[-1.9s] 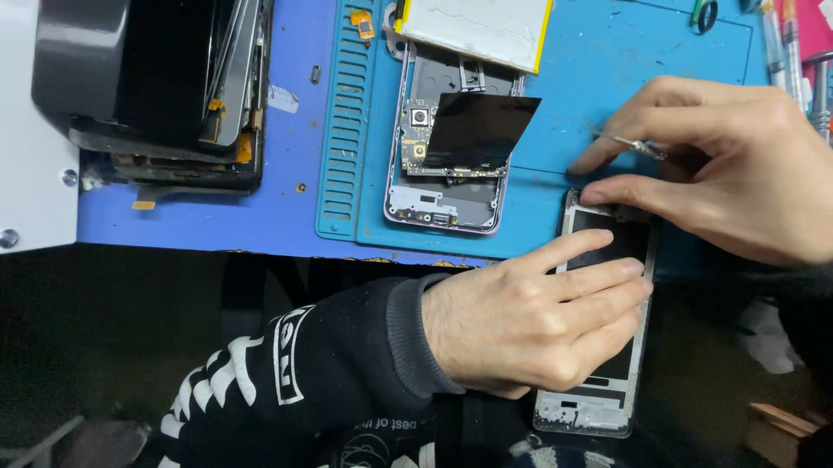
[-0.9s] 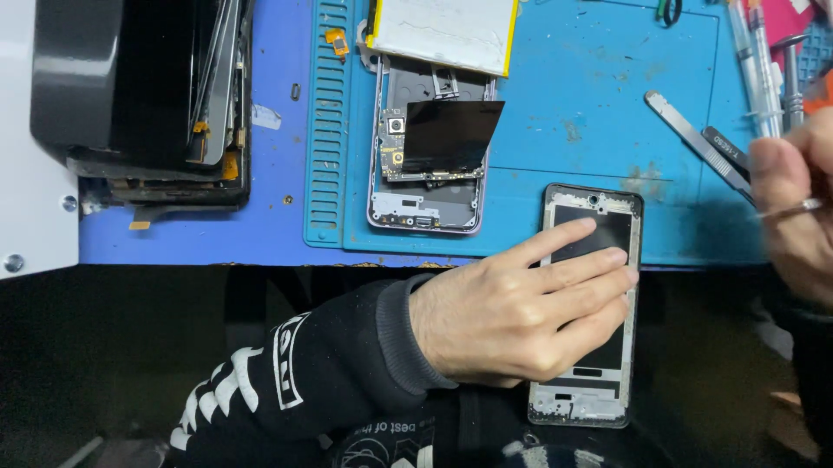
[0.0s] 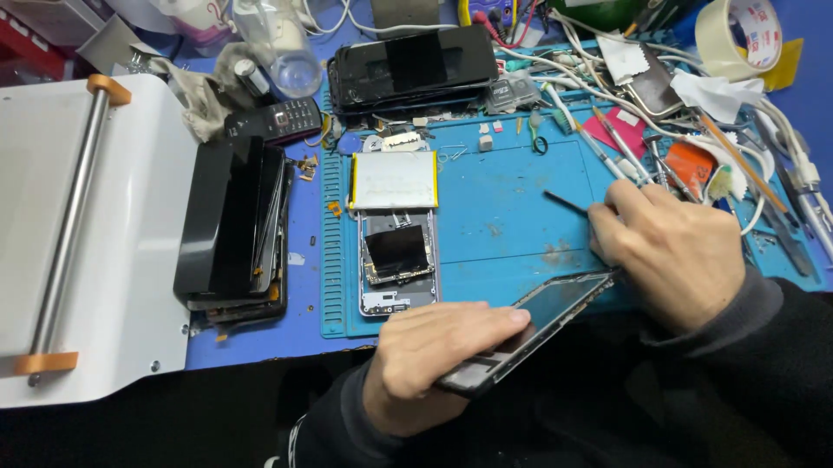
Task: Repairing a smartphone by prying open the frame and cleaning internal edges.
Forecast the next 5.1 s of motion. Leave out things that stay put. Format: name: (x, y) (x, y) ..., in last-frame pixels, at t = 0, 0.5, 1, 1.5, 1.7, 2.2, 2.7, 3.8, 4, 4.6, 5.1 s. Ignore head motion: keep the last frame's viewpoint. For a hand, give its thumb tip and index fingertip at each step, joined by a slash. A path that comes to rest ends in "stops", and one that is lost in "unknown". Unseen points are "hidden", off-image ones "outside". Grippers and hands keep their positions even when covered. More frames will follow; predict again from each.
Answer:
phone display frame: (531, 331) (552, 330) (562, 303) (553, 298) (554, 294) (551, 290) (547, 301) (522, 304) (522, 302) (536, 294) (570, 269)
flat metal scalpel: (592, 218) (741, 204) (719, 206) (688, 238) (674, 236) (674, 259) (694, 278) (671, 248) (677, 244) (712, 289) (745, 268)
left hand: (507, 368)/(520, 322) (508, 339)/(535, 310) (505, 339)/(543, 287) (516, 330)/(541, 283) (520, 315)/(537, 284) (518, 307)/(535, 283) (513, 313)/(530, 283) (495, 313)/(514, 285) (498, 310)/(515, 284) (510, 317)/(528, 290) (529, 297)/(552, 271)
right hand: (603, 226)/(602, 217) (709, 204)/(684, 226) (663, 212)/(690, 204) (637, 247)/(641, 240) (636, 255)/(631, 241) (653, 256)/(637, 251) (669, 271)/(632, 257) (666, 245)/(652, 247) (669, 246)/(651, 249) (679, 269)/(642, 260) (710, 250)/(698, 252)

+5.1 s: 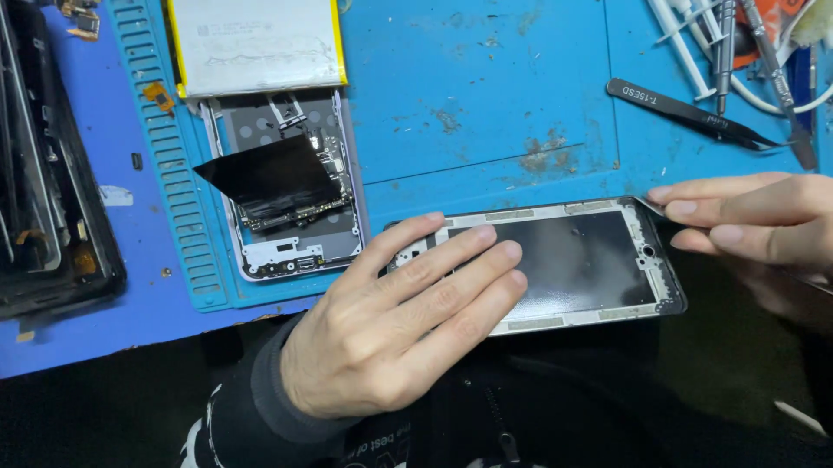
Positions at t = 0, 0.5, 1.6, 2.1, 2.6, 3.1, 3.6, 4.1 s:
flat metal scalpel: (755, 254) (741, 247) (724, 252) (770, 178) (745, 183) (745, 179) (741, 173) (745, 166)
right hand: (719, 214)/(704, 218) (733, 235)/(704, 240) (718, 230)/(683, 227) (709, 193)/(671, 197) (687, 189)/(671, 199) (689, 179)/(671, 196) (690, 175)/(680, 186) (699, 159)/(705, 165)

